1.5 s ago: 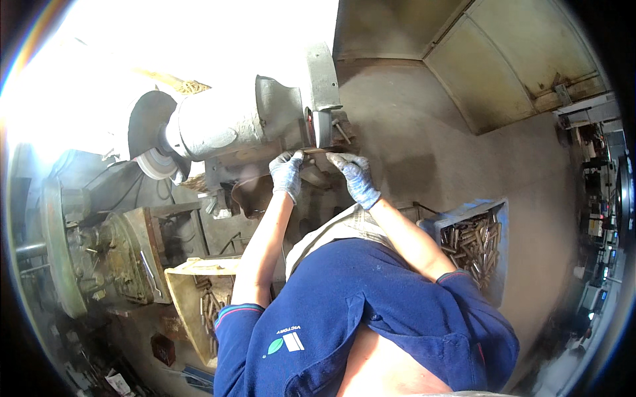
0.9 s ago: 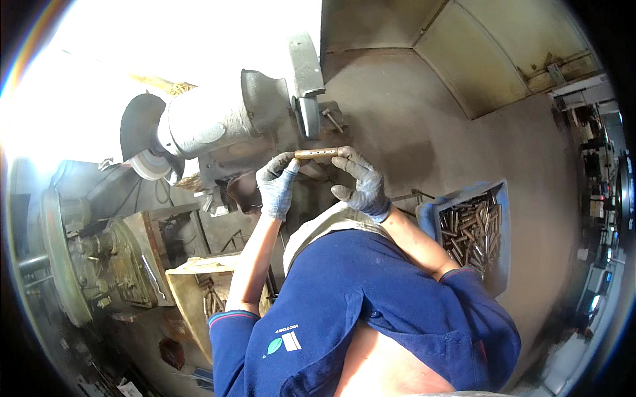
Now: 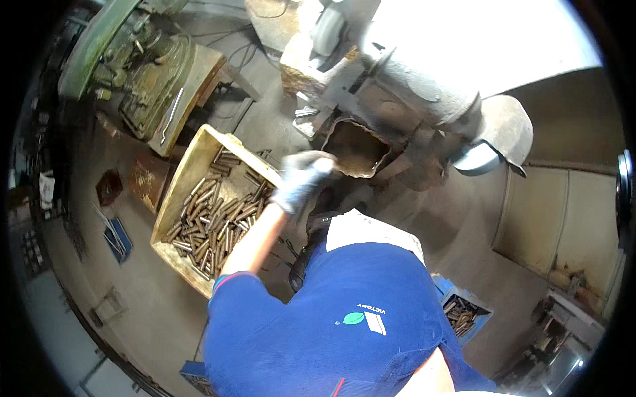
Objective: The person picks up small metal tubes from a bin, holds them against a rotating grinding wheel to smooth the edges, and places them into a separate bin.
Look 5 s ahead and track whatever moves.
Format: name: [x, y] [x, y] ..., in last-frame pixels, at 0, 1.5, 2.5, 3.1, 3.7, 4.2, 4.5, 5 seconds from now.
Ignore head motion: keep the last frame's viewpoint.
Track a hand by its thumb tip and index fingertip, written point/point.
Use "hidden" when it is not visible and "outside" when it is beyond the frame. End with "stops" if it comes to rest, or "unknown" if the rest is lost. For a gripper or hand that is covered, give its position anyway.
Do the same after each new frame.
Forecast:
small metal tube: hidden [326, 153] [451, 186] [452, 176] [449, 175] [436, 161] [449, 182] [456, 183]
left hand: [329, 164]/[331, 162] [294, 156]/[305, 148] [434, 177]/[436, 174] [437, 165]/[438, 165] [436, 163]/[437, 165] [423, 151]/[424, 151] [428, 172]/[428, 168] [439, 174]/[437, 173]
right hand: [484, 336]/[479, 336] [436, 239]/[444, 223] [459, 203]/[458, 198] [458, 191]/[457, 189] [457, 189]/[453, 190] [442, 182]/[441, 175] [445, 219]/[457, 201] [452, 218]/[460, 202]

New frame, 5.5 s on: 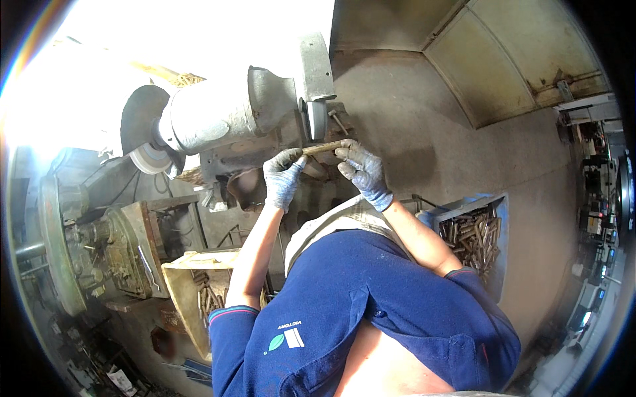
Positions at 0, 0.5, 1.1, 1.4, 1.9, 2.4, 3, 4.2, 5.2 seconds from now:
small metal tube: [322, 148] [329, 141] [320, 142] [304, 143] [361, 162] hidden hidden hidden hidden
small metal tube: hidden hidden hidden hidden hidden hidden hidden [194, 269] [304, 176]
left hand: [303, 158]/[303, 154] [313, 147]/[315, 146] [308, 145]/[310, 145] [290, 145]/[292, 145] [333, 168]/[333, 160] [279, 184]/[282, 181] [213, 280]/[211, 279] [187, 286]/[187, 277] [293, 191]/[295, 182]
right hand: [337, 168]/[340, 152] [342, 154]/[344, 146] [336, 150]/[338, 150] [320, 152]/[318, 145] [375, 195]/[382, 174] [494, 272]/[496, 267] [477, 145]/[482, 146] [413, 167]/[412, 155] [327, 187]/[323, 174]

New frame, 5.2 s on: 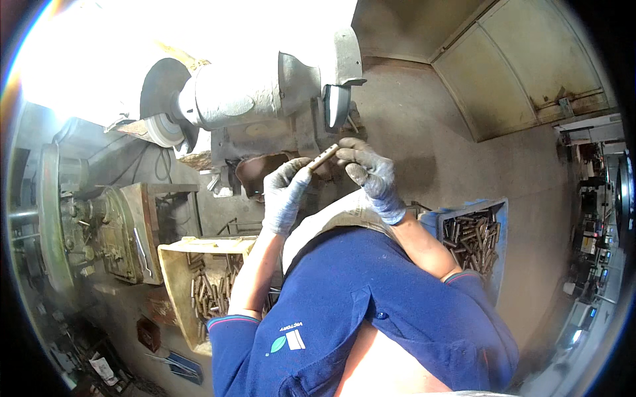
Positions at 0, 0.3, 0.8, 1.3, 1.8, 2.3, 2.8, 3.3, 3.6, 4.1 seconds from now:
small metal tube: [323, 157] [337, 160] [337, 144] [347, 133] [321, 133] [322, 134] [330, 150] [336, 143] [335, 139] [324, 132]
left hand: [310, 171]/[311, 163] [320, 170]/[321, 165] [321, 149]/[320, 144] [332, 135]/[334, 135] [303, 135]/[305, 135] [307, 135]/[310, 135] [308, 157]/[309, 155] [316, 148]/[316, 146] [315, 146]/[316, 145] [309, 135]/[310, 135]
right hand: [346, 168]/[342, 156] [346, 176]/[349, 165] [351, 155]/[351, 149] [362, 143]/[361, 139] [338, 142]/[336, 140] [339, 140]/[336, 140] [348, 182]/[350, 158] [354, 173]/[353, 153] [351, 161]/[352, 148] [337, 151]/[336, 142]

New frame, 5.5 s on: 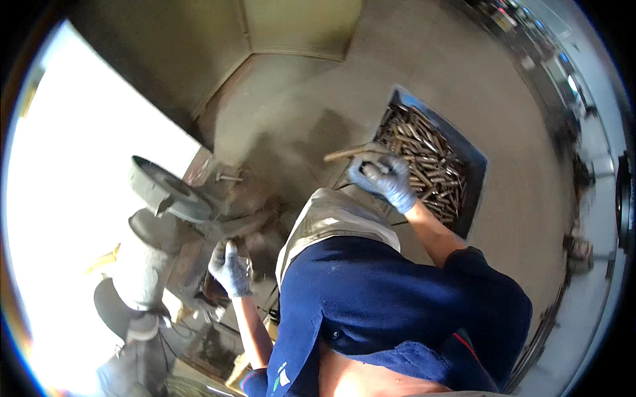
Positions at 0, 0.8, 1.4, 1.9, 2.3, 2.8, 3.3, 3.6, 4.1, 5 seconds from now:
small metal tube: hidden hidden hidden hidden [222, 354] [228, 247] [237, 232] [240, 224] [238, 224] [219, 222]
left hand: [233, 243]/[234, 241] [241, 328]/[240, 325] [253, 363]/[255, 360] [261, 356]/[264, 357] [232, 368]/[227, 362] [221, 267]/[221, 257] [223, 247]/[226, 239] [231, 240]/[234, 236] [228, 240]/[228, 234] [217, 237]/[216, 234]
right hand: [365, 172]/[363, 162] [347, 116]/[351, 104] [302, 137]/[301, 131] [318, 141]/[318, 136] [274, 206]/[268, 201] [254, 254]/[245, 234] [257, 242]/[249, 224] [262, 238]/[255, 222] [256, 235]/[249, 220] [239, 227]/[230, 217]

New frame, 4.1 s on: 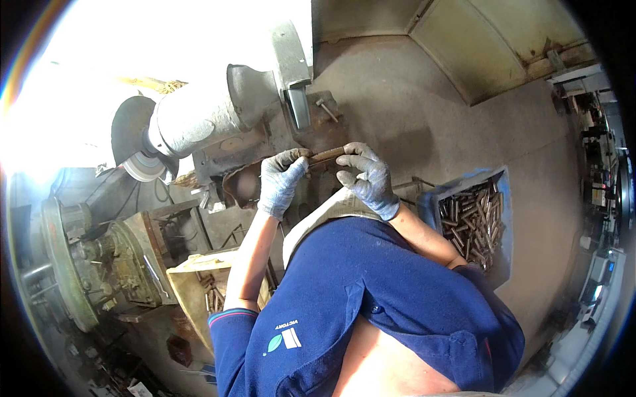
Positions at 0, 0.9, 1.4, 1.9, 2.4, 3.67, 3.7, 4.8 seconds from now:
small metal tube: [327, 155] [308, 138] [314, 131] [317, 128] [292, 135] [307, 137] [309, 136] [301, 133]
left hand: [305, 160]/[308, 155] [291, 148]/[292, 145] [301, 136]/[302, 134] [300, 134]/[303, 133] [276, 140]/[279, 139] [291, 145]/[293, 145] [293, 144]/[295, 143] [287, 138]/[289, 136]
right hand: [336, 177]/[340, 160] [324, 157]/[324, 143] [330, 145]/[331, 133] [326, 141]/[329, 133] [305, 145]/[305, 140] [327, 157]/[327, 142] [328, 155]/[327, 140] [318, 140]/[318, 136]

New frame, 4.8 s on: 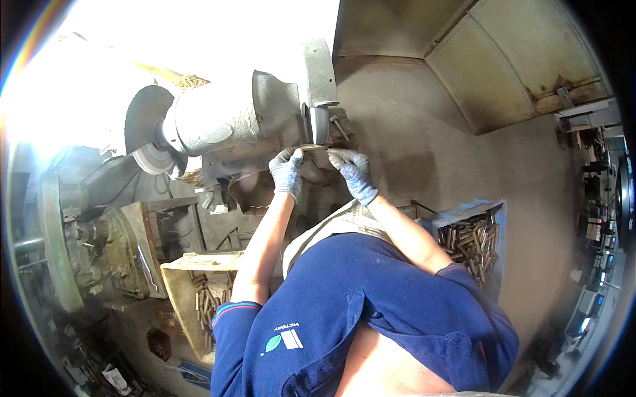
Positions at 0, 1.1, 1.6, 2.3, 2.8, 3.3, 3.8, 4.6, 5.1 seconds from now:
small metal tube: [314, 148] [323, 172] [322, 163] [315, 147] [332, 159] [472, 232] hidden hidden hidden
left hand: [299, 151]/[302, 150] [301, 178]/[302, 172] [300, 170]/[301, 167] [300, 149]/[302, 149] [311, 166]/[313, 166] [341, 188]/[340, 191] [313, 187]/[315, 188] [222, 289]/[218, 287] [224, 266]/[220, 268]
right hand: [330, 158]/[330, 153] [340, 215]/[344, 183] [337, 201]/[342, 170] [330, 164]/[334, 152] [349, 177]/[346, 167] [485, 254]/[480, 245] [465, 226]/[467, 222] [377, 192]/[375, 190] [383, 202]/[384, 199]

